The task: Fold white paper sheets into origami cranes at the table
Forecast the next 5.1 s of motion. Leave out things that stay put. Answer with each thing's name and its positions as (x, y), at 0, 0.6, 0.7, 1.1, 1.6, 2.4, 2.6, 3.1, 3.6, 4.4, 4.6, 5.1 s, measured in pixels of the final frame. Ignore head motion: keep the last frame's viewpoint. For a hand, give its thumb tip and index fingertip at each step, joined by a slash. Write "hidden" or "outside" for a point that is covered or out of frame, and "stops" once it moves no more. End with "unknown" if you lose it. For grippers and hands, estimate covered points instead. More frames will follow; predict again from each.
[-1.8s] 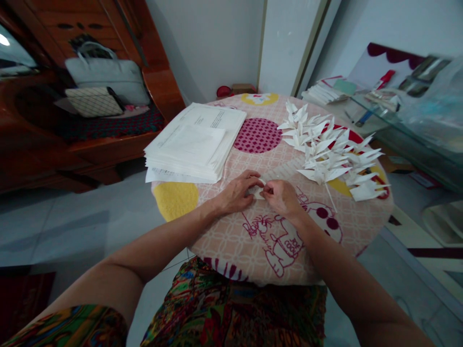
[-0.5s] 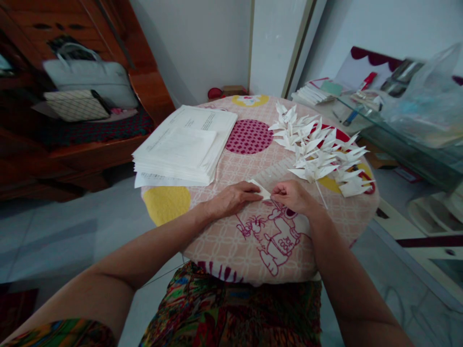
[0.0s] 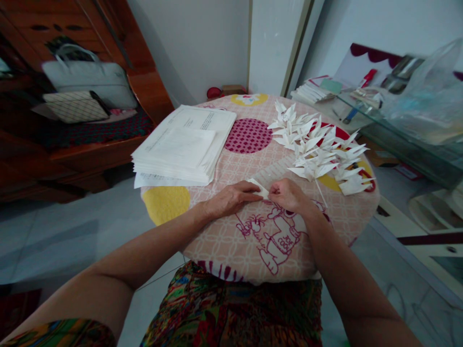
folded white origami paper: (261, 190) (260, 189) (261, 189) (261, 189) (255, 188) (253, 190) (254, 191) (255, 188) (253, 161) (250, 158) (251, 162) (249, 165)
left hand: (249, 199)/(263, 200) (253, 202)/(266, 200) (253, 202)/(267, 200) (254, 202)/(267, 200) (246, 202)/(258, 202) (232, 200)/(248, 202) (232, 200)/(247, 202) (236, 198)/(246, 199) (255, 159)/(251, 159) (258, 162)/(249, 166) (256, 161)/(249, 167) (252, 157)/(248, 162)
right hand: (272, 197)/(271, 201) (274, 197)/(274, 201) (276, 198)/(276, 202) (274, 190)/(273, 190) (265, 198)/(262, 197) (268, 198)/(266, 198) (271, 199)/(269, 198) (260, 189)/(264, 191) (258, 163)/(259, 165) (256, 171)/(259, 179) (258, 174)/(261, 181) (257, 176)/(259, 184)

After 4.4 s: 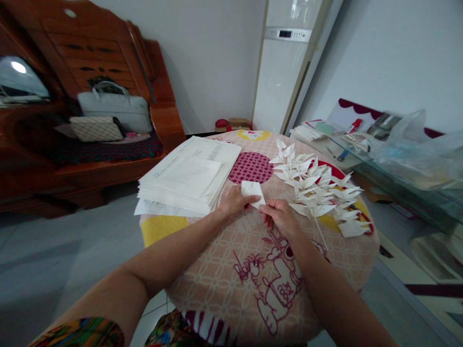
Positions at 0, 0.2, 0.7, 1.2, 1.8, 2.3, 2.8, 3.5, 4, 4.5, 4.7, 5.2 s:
folded white origami paper: (253, 193) (254, 196) (252, 199) (253, 199) (256, 199) (255, 201) (254, 202) (252, 208) (253, 209) (256, 206) stops
left hand: (261, 197)/(252, 200) (259, 196)/(251, 200) (255, 193)/(252, 197) (253, 191)/(246, 197) (252, 191)/(248, 201) (250, 189)/(247, 197) (250, 191)/(248, 197) (248, 201)/(250, 201) (247, 211)/(253, 200) (248, 210)/(257, 201) (249, 211)/(258, 202) (257, 205)/(254, 206)
right hand: (259, 207)/(261, 214) (261, 209)/(263, 216) (259, 211)/(261, 220) (266, 201)/(269, 211) (264, 203)/(265, 206) (266, 206)/(266, 201) (267, 206)/(265, 202) (266, 211)/(262, 215) (268, 215)/(263, 220) (267, 214)/(264, 219) (267, 213)/(263, 217) (266, 207)/(261, 208)

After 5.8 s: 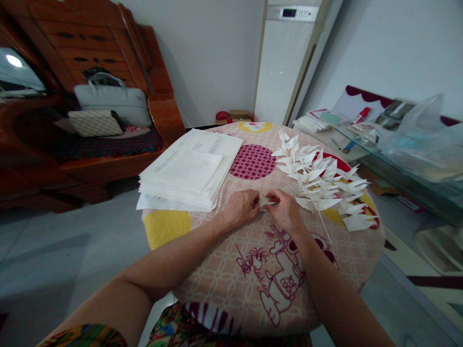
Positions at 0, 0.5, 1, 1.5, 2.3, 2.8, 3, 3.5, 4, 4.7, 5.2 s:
folded white origami paper: (263, 201) (263, 203) (263, 202) (263, 199) (257, 197) (255, 195) (253, 199) (258, 204) stops
left hand: (257, 204)/(257, 206) (256, 207)/(256, 207) (255, 209)/(256, 210) (265, 205)/(260, 205) (252, 195)/(246, 200) (250, 191)/(244, 197) (250, 185)/(249, 191) (249, 203)/(251, 200) (248, 204)/(253, 202) (246, 207)/(251, 203) (249, 211)/(251, 200)
right hand: (267, 205)/(265, 199) (269, 206)/(270, 204) (268, 204)/(272, 204) (269, 204)/(264, 204) (264, 204)/(256, 207) (261, 211)/(249, 212) (259, 212)/(249, 214) (266, 212)/(252, 213) (263, 212)/(254, 216) (262, 211)/(253, 214) (262, 213)/(253, 211)

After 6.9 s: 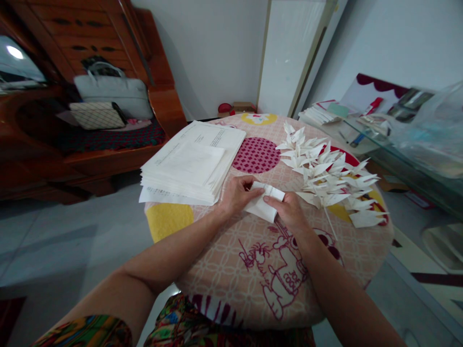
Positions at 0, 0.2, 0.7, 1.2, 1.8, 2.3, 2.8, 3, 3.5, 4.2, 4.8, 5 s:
folded white origami paper: (264, 201) (265, 202) (273, 190) (267, 189) (265, 194) (262, 195) (262, 195) (262, 195) (260, 192) (264, 189) (263, 191) (263, 193)
left hand: (263, 190)/(259, 191) (264, 189)/(263, 188) (269, 194)/(266, 192) (265, 183)/(262, 190) (267, 187)/(263, 196) (267, 188)/(262, 195) (268, 190)/(263, 196) (269, 190)/(263, 196) (263, 184)/(257, 193) (271, 194)/(263, 196) (263, 182)/(249, 191) (266, 188)/(257, 191)
right hand: (263, 199)/(262, 199) (264, 197)/(262, 198) (271, 189)/(266, 188) (284, 182)/(266, 193) (267, 193)/(267, 199) (265, 194)/(263, 203) (270, 190)/(267, 198) (271, 189)/(268, 199) (257, 205)/(256, 209) (260, 203)/(262, 208) (259, 205)/(262, 211) (259, 208)/(261, 212)

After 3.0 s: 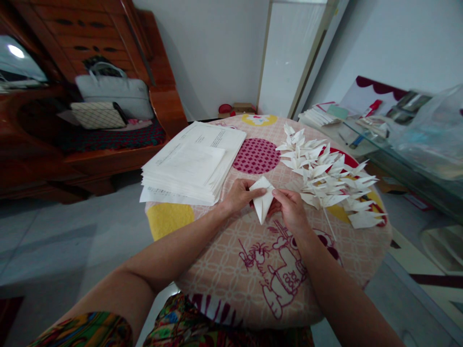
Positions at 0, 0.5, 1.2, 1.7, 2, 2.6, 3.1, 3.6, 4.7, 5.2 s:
folded white origami paper: (262, 196) (260, 193) (264, 189) (263, 191) (263, 193) (266, 200) (267, 202) (270, 206) (272, 205) (271, 202)
left hand: (269, 190)/(263, 197) (263, 185)/(257, 194) (271, 195)/(263, 197) (263, 183)/(249, 192) (266, 188)/(257, 192) (267, 193)/(261, 193) (265, 192)/(259, 197) (266, 196)/(272, 194) (263, 205)/(273, 196) (264, 193)/(260, 197)
right hand: (271, 190)/(268, 199) (257, 205)/(255, 209) (260, 203)/(262, 208) (259, 206)/(262, 211) (259, 208)/(261, 213) (262, 199)/(262, 202) (262, 199)/(263, 202) (266, 197)/(267, 201) stops

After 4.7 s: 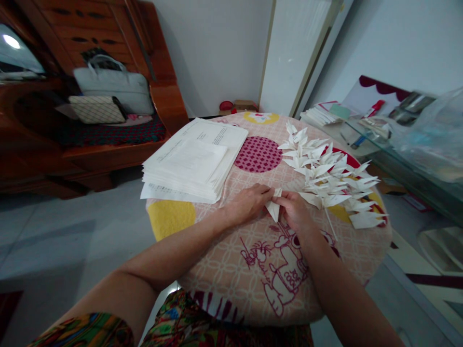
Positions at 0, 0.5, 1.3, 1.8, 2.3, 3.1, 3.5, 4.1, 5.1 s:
left hand: (265, 203)/(274, 195) (266, 191)/(262, 196) (270, 194)/(265, 196) (275, 196)/(269, 196) (278, 199)/(269, 197) (278, 202)/(268, 202) (275, 200)/(266, 201) stops
right hand: (270, 198)/(269, 199) (269, 197)/(266, 198) (268, 194)/(266, 199) (273, 193)/(270, 196) (276, 193)/(271, 198) (273, 199)/(272, 198) (277, 193)/(277, 204) (280, 195)/(277, 196) (277, 193)/(277, 202)

